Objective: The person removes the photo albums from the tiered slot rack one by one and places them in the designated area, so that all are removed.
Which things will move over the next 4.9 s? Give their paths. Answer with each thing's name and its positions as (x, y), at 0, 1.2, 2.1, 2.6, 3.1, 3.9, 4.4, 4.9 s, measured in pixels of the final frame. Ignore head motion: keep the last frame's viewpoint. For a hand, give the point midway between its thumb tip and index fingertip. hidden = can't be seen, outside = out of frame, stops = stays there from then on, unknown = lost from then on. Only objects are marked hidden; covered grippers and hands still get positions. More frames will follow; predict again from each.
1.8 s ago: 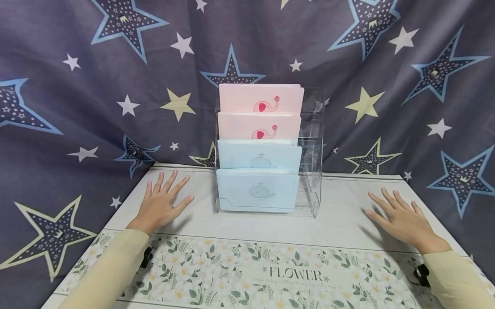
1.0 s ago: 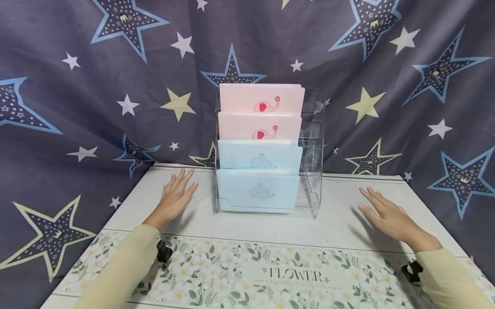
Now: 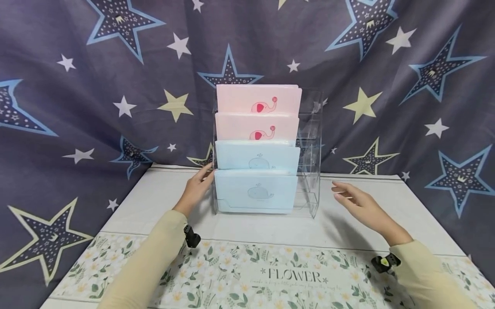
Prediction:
light blue whale photo album: (255, 191) (256, 192) (256, 190) (273, 183) (319, 176) (382, 179) (375, 187) (369, 194)
right hand: (328, 187) (280, 190) (277, 185) (295, 176) (340, 168) (410, 169) unknown

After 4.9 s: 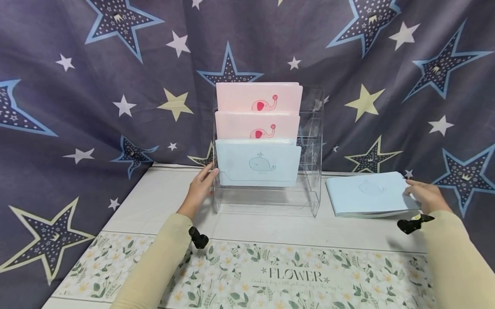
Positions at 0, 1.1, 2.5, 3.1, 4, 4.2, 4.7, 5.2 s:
light blue whale photo album: (258, 164) (258, 164) (258, 164) (259, 164) (257, 165) (257, 164) (262, 156) (286, 151)
right hand: (402, 187) (386, 175) (298, 157) (285, 159) (273, 161) (274, 160) (282, 152) (307, 142)

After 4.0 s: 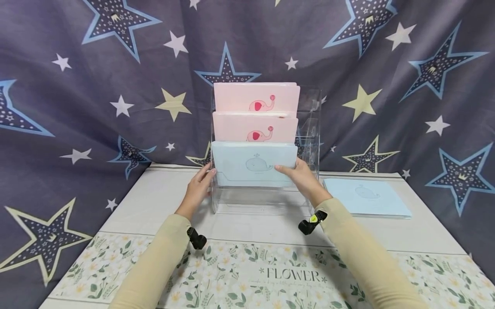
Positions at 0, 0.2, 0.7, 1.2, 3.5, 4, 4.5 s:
light blue whale photo album: (254, 165) (254, 164) (260, 156) (283, 150) hidden hidden (384, 239)
right hand: (271, 161) (272, 160) (279, 152) (305, 142) unknown

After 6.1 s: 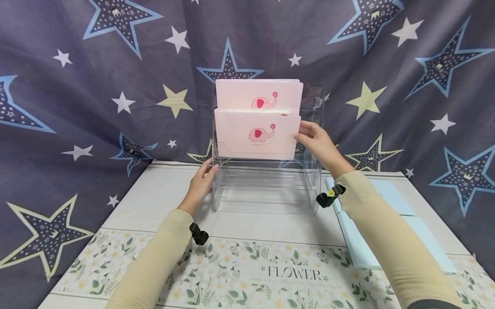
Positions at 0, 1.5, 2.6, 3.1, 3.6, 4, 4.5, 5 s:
pink elephant photo album: (257, 135) (256, 135) (281, 132) (298, 158) (305, 195) (307, 217) (303, 233) (299, 237)
right hand: (291, 128) (273, 129) (304, 120) (320, 147) (328, 180) (326, 200) (318, 216) (314, 222)

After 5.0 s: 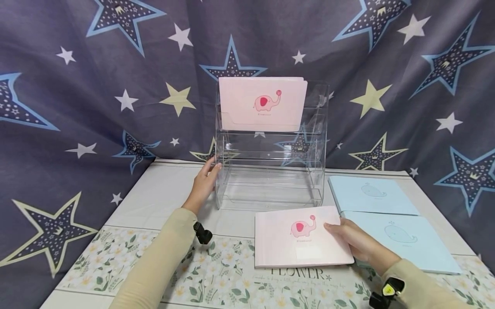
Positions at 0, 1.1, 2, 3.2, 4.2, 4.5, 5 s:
right hand: (317, 221) (331, 215) (330, 163) (299, 99) (285, 103) (281, 104) (280, 105)

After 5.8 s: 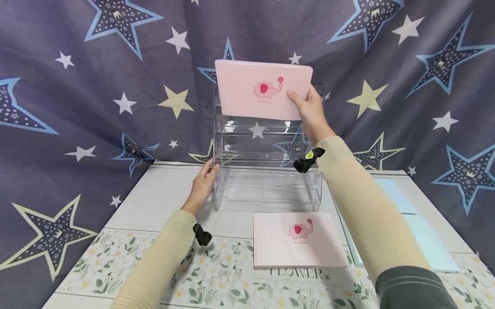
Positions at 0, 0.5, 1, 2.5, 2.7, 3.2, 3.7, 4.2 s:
pink elephant photo album: (263, 90) (270, 86) (278, 89) (280, 163) (277, 177) (265, 207) (248, 224) (224, 231)
right hand: (284, 88) (294, 81) (303, 84) (303, 146) (298, 157) (284, 184) (264, 203) (240, 215)

